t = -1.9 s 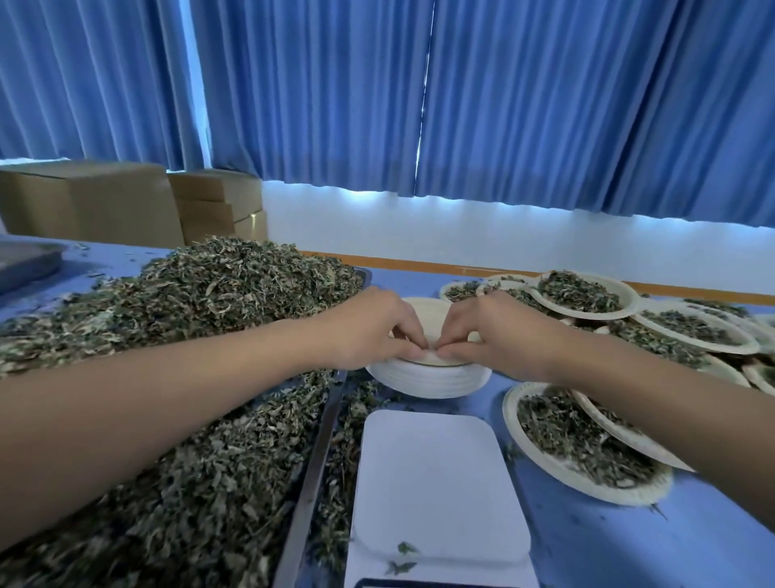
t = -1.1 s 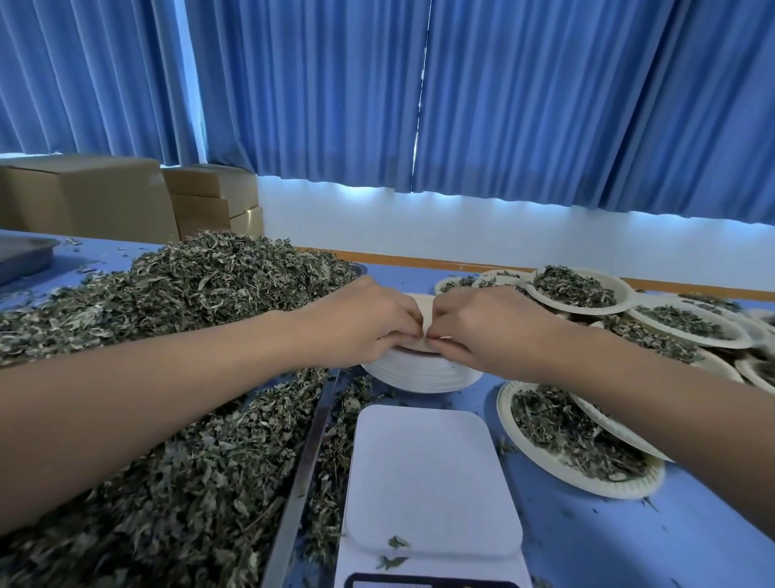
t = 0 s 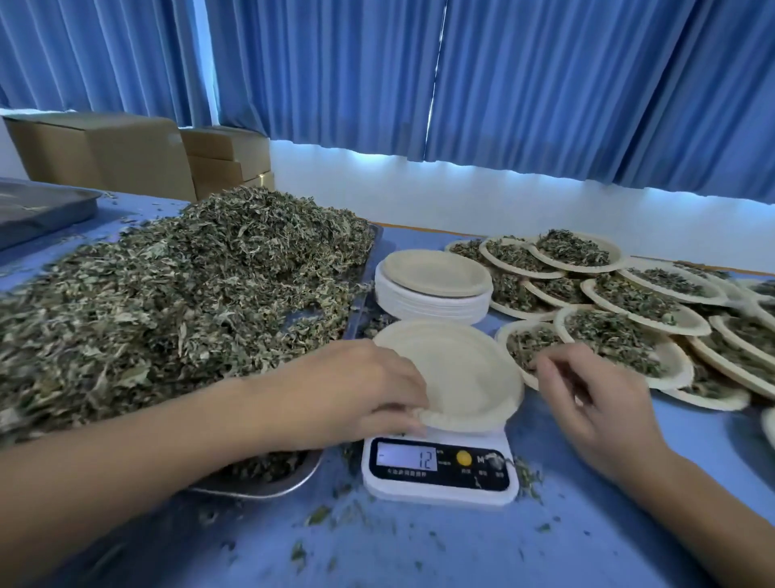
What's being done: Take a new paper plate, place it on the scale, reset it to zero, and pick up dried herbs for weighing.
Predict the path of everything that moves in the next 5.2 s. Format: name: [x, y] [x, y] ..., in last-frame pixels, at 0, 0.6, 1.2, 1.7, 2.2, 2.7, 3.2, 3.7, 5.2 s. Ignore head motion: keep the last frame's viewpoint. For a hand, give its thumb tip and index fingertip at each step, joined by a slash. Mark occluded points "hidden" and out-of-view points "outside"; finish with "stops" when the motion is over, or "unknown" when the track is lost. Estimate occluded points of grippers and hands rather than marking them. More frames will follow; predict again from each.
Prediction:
beige paper plate: [448, 373] [445, 377] [445, 377] [445, 377] [445, 377] [445, 377] [445, 377] [445, 377] [675, 278]
handful of dried herbs: hidden hidden [306, 357] [333, 291] [457, 348] [439, 365] [439, 365] [439, 365] [678, 273]
left hand: [433, 420]/[428, 404] [321, 358]/[330, 347] [329, 322]/[305, 348] [336, 238]/[318, 270] [474, 283]/[457, 305] [378, 287]/[368, 312] [323, 347]/[313, 346] [336, 316]/[342, 315] [644, 278]/[640, 278]
right hand: [544, 364]/[531, 366] [525, 390]/[543, 415] [523, 398]/[550, 422] [523, 399]/[551, 423] [520, 400]/[552, 426] [518, 401]/[545, 424] [519, 401]/[548, 425] [524, 387]/[548, 421] [745, 311]/[734, 313]

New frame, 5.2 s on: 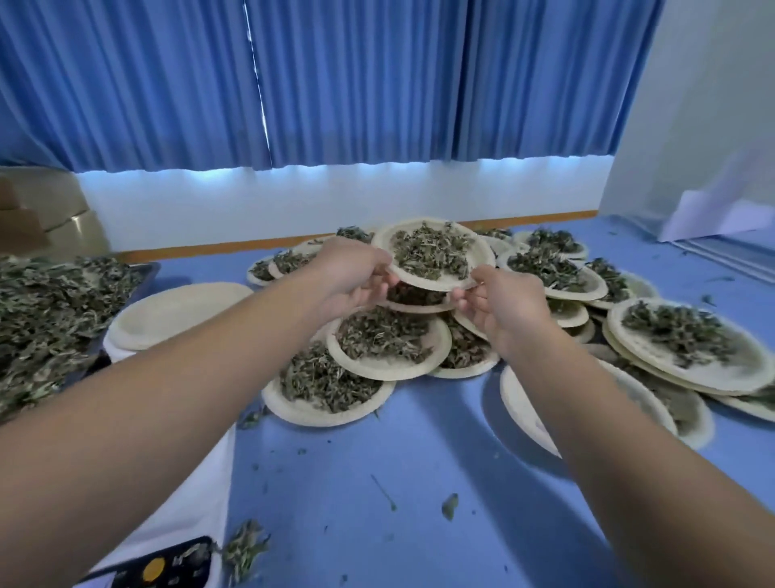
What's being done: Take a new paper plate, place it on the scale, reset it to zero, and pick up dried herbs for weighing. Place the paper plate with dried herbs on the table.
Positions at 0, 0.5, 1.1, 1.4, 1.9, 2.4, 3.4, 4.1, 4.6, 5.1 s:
beige paper plate: [431, 255] [460, 252] [464, 247] stops
beige paper plate: [179, 313] [179, 313] [179, 313] [179, 313] [173, 315] [167, 315] [158, 304] [137, 449] stops
handful of dried herbs: [431, 250] [459, 248] stops
left hand: [389, 266]/[387, 266] [420, 255]/[420, 255] [372, 259]/[377, 261] [213, 283]/[226, 293] [142, 340]/[158, 340] [143, 343]/[156, 344] [120, 305]/[133, 308] outside/[12, 448] outside outside
right hand: [470, 276]/[468, 279] [476, 265]/[485, 266] [383, 255]/[382, 259] [233, 272]/[233, 280] [162, 338]/[168, 346] [162, 346]/[171, 352] [143, 298]/[166, 292] [262, 420]/[297, 455] [261, 436]/[300, 469] [260, 440]/[305, 468]

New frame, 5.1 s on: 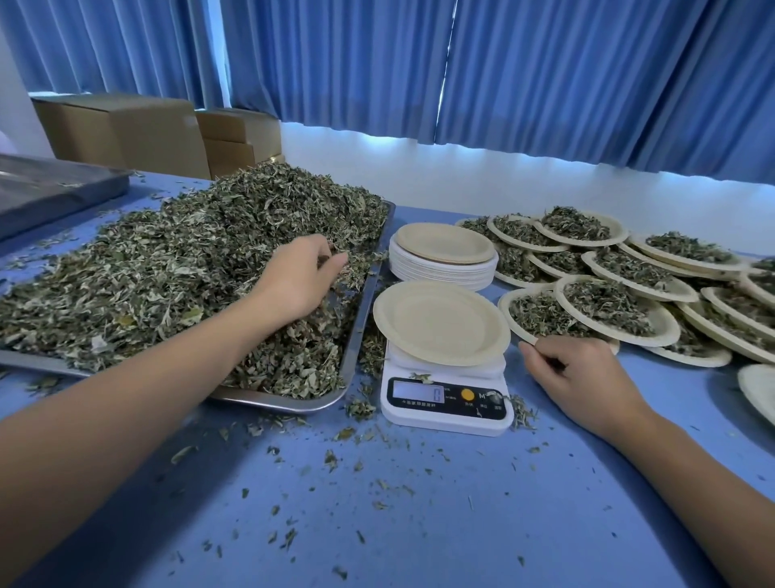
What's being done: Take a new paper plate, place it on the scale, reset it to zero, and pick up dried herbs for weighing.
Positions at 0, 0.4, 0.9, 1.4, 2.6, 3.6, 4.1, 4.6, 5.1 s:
handful of dried herbs: [325, 295] [356, 254] [430, 314] stops
pinch of dried herbs: hidden hidden hidden hidden [363, 253] [433, 301] hidden hidden hidden
left hand: [344, 252]/[329, 270] [366, 208]/[350, 236] [427, 231]/[423, 253] [335, 336]/[342, 325] [375, 261]/[383, 256] [339, 322]/[341, 332] [335, 323]/[329, 339] [336, 346]/[330, 349] [331, 335]/[331, 327]

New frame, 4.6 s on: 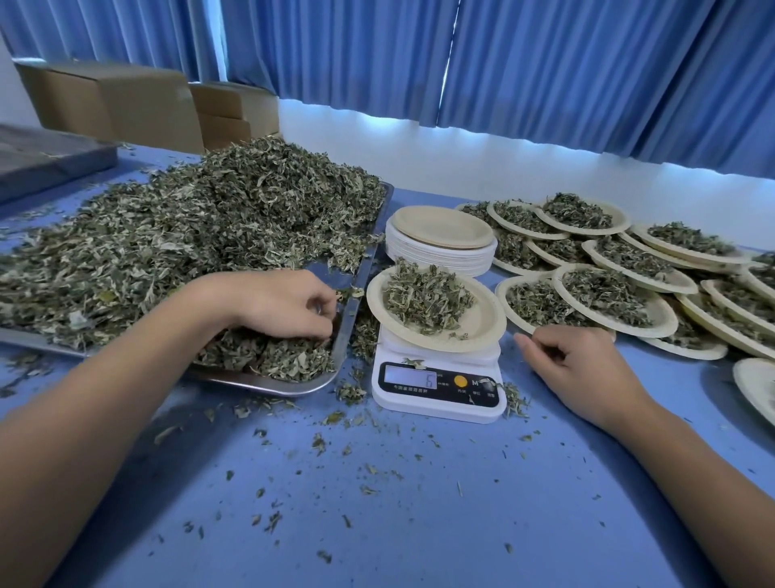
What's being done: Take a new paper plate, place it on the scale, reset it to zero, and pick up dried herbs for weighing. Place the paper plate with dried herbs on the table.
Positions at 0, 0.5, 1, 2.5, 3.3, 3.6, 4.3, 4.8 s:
beige paper plate: [436, 308] [436, 308] [436, 308] outside outside outside outside outside
handful of dried herbs: [426, 298] [426, 298] [426, 298] outside outside outside outside hidden
left hand: [329, 329]/[323, 331] [325, 318]/[325, 309] [363, 282]/[370, 281] [763, 335]/[757, 314] outside outside outside outside
right hand: [519, 338]/[561, 369] [520, 337]/[560, 367] [524, 318]/[533, 362] outside outside outside outside outside

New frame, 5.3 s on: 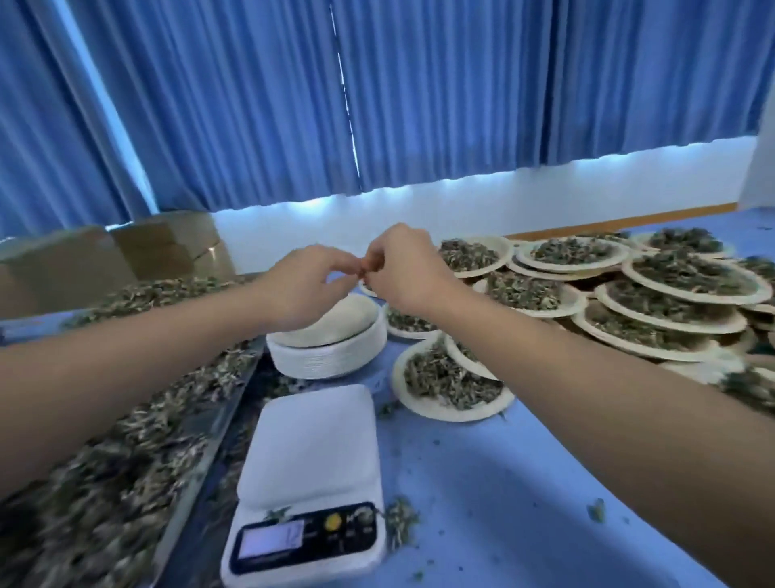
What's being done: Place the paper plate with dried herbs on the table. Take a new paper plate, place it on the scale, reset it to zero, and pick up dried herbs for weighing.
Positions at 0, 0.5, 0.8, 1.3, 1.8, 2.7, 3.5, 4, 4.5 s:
beige paper plate: [329, 320] [316, 320] [315, 322] [314, 322] [316, 313] [328, 419] stops
handful of dried herbs: hidden hidden hidden hidden hidden hidden hidden [188, 363] [317, 392]
left hand: [351, 278]/[366, 278] [312, 339]/[317, 354] [307, 341]/[318, 346] [307, 337]/[317, 344] [287, 315]/[286, 322] [190, 436]/[191, 443] [192, 453]/[172, 479] [187, 320]/[180, 361] [319, 306]/[318, 338]
right hand: [376, 274]/[367, 279] [328, 338]/[331, 348] [319, 340]/[336, 345] [320, 331]/[337, 329] [329, 305]/[330, 302] [401, 411]/[428, 457] [410, 410]/[443, 448] [414, 403]/[448, 444] [411, 403]/[448, 441]

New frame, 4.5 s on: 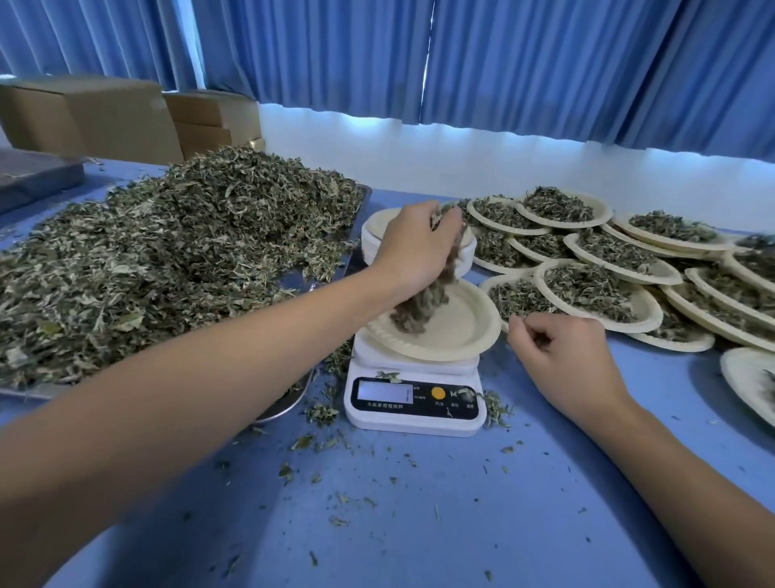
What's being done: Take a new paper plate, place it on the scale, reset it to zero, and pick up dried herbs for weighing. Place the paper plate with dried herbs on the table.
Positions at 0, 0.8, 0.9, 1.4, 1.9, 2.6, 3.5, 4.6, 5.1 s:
beige paper plate: [434, 319] [434, 319] [434, 319] [434, 319] [431, 315] [541, 287] outside outside hidden
handful of dried herbs: [426, 289] [427, 308] [427, 308] [427, 308] [429, 309] [538, 282] outside outside hidden
left hand: [456, 206]/[451, 236] [311, 271]/[333, 273] [304, 288]/[323, 290] [287, 305]/[302, 302] [375, 286]/[350, 312] [476, 277]/[465, 282] outside [509, 248]/[516, 240] [416, 246]/[412, 246]
right hand: [515, 319]/[547, 358] [510, 322]/[541, 360] [511, 321]/[543, 360] [508, 319]/[542, 359] [506, 310]/[504, 350] [582, 306]/[580, 318] outside [533, 234]/[553, 262] [436, 244]/[429, 249]

